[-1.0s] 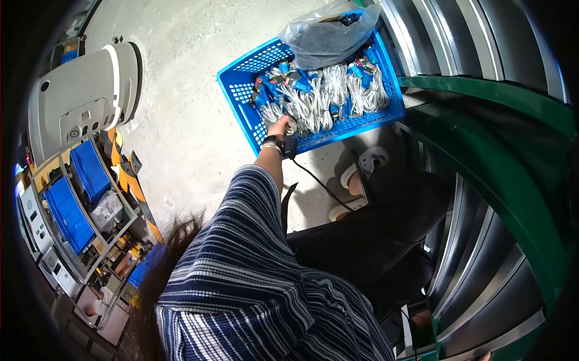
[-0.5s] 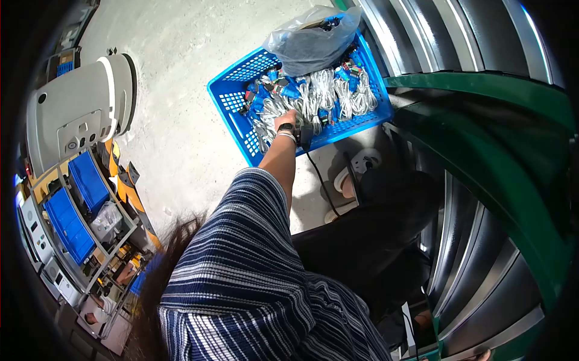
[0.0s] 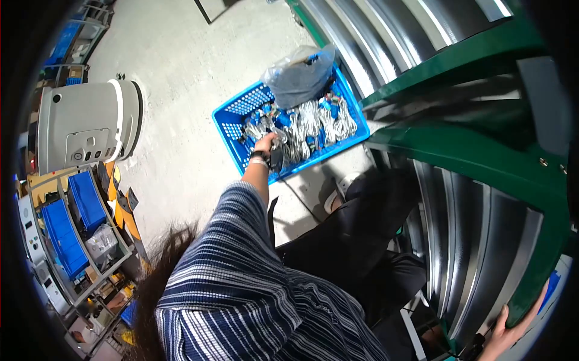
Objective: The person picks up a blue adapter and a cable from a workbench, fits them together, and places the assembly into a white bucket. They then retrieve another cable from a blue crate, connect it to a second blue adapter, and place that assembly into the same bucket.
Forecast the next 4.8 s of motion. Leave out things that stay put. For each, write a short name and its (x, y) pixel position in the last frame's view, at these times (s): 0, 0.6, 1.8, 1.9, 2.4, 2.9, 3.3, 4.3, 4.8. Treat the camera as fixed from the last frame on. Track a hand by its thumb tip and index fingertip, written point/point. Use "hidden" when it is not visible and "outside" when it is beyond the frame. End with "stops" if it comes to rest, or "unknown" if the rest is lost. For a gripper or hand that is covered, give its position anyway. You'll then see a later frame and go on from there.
bunch of silver cables with blue adapters: (270, 132) (331, 22) (547, 246) (546, 258) (554, 262) stops
coiled silver cable with blue adapter: hidden hidden (554, 243) (557, 250) (545, 298) (541, 301) (539, 296) stops
small metal serial test plug: hidden hidden hidden hidden (527, 291) (534, 285) (544, 275) (547, 278) (549, 281)
left hand: (276, 133)/(277, 138) (366, 142)/(363, 87) (559, 234)/(564, 223) unknown
right hand: (513, 301)/(546, 285) (500, 274)/(533, 265) (499, 284)/(529, 267) (515, 307)/(541, 286) unknown

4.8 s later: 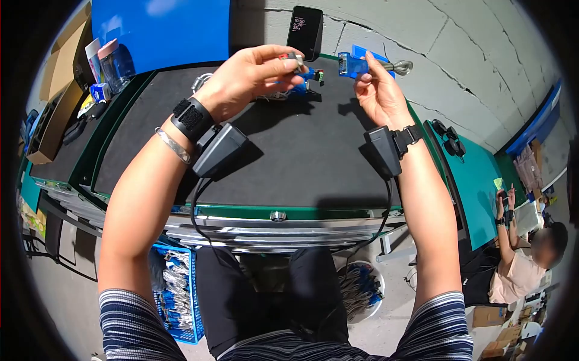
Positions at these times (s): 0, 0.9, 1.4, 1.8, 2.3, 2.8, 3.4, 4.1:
coiled silver cable with blue adapter: (371, 66) (346, 71) (351, 70) (355, 66) (352, 69) (353, 71) (355, 75) (373, 85)
small metal serial test plug: (296, 61) (292, 83) (291, 71) hidden hidden hidden hidden hidden
left hand: (294, 60)/(302, 58) (300, 85)/(301, 80) (299, 83)/(300, 68) (310, 104)/(309, 83) (300, 92)/(304, 61) (303, 106)/(306, 79) (308, 114)/(311, 95) (236, 50)/(232, 47)
right hand: (371, 53)/(369, 60) (339, 63)/(340, 68) (349, 54)/(342, 67) (370, 47)/(344, 58) (372, 54)/(346, 54) (355, 55)/(346, 55) (357, 53)/(344, 55) (377, 56)/(370, 54)

